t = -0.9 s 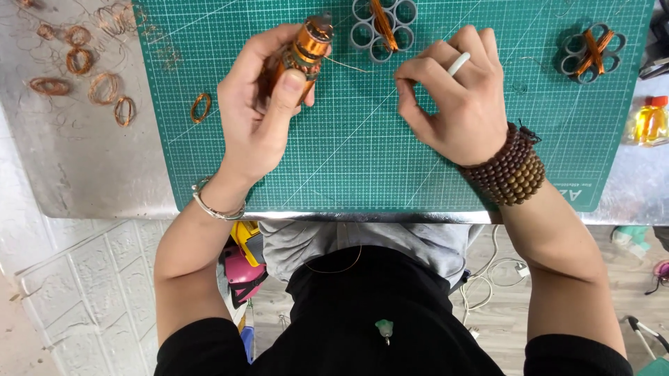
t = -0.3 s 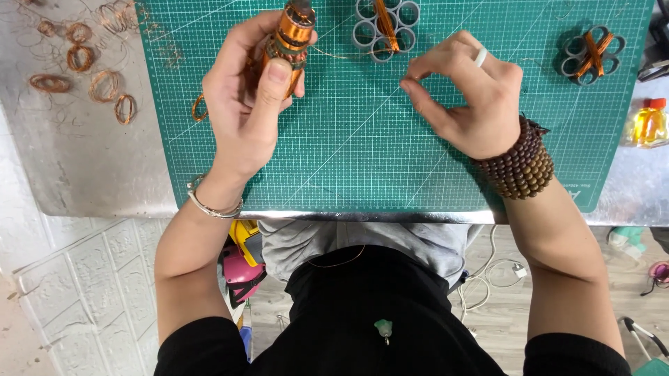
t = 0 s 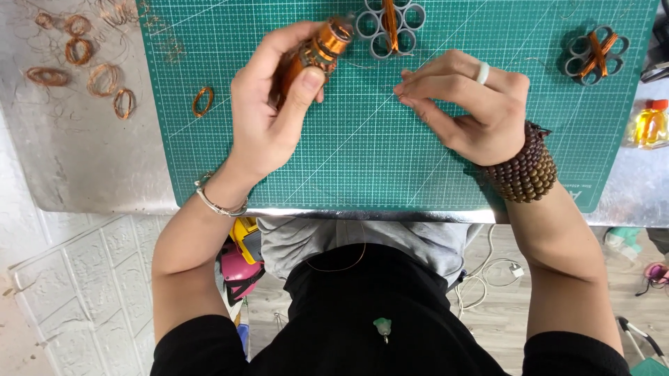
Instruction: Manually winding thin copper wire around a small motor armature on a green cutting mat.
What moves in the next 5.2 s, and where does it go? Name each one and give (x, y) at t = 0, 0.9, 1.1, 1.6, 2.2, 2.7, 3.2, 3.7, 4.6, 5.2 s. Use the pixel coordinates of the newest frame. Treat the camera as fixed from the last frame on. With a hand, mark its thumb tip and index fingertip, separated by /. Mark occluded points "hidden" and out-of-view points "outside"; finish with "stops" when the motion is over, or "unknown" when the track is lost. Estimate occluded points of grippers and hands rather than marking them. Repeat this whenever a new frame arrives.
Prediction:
copper-wound motor armature: (315, 61) (315, 59) (314, 57) (309, 56) (303, 53) (304, 53) (305, 54) (305, 53) (283, 39) (321, 82)
thin copper wire strand: (368, 68) (371, 62) (371, 61) (370, 63) (368, 62) (368, 60) (369, 64) (369, 61) (361, 13) (373, 60)
left hand: (314, 74)/(320, 30) (313, 73)/(316, 29) (312, 73)/(315, 30) (307, 71)/(311, 28) (298, 71)/(302, 26) (299, 71)/(304, 27) (301, 70)/(305, 27) (300, 71)/(304, 28) (279, 60)/(282, 12) (325, 107)/(324, 55)
right hand: (402, 94)/(407, 94) (424, 79)/(416, 73) (415, 87)/(415, 82) (407, 87)/(424, 85) (423, 72)/(417, 73) (415, 80)/(430, 73) (403, 84)/(434, 85) (406, 74)/(422, 67) (468, 24)/(469, 12) (389, 78)/(391, 81)

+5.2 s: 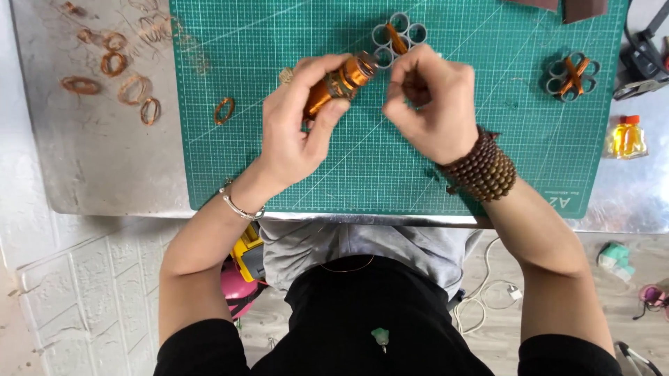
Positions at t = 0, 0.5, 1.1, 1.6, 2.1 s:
copper-wound motor armature: (339, 85) (326, 89) (279, 62) (241, 37) (340, 88)
grey tube spool with single copper band: (398, 41) (406, 45) (423, 44) stops
thin copper wire strand: (383, 69) (409, 69) (392, 54) (368, 19) (388, 68)
left hand: (342, 105)/(342, 62) (326, 117)/(328, 68) (279, 89)/(269, 37) (245, 61)/(234, 12) (341, 107)/(341, 63)
right hand: (395, 88)/(397, 89) (467, 73)/(472, 80) (489, 74)/(494, 80) (506, 64)/(502, 65) (373, 79)/(372, 52)

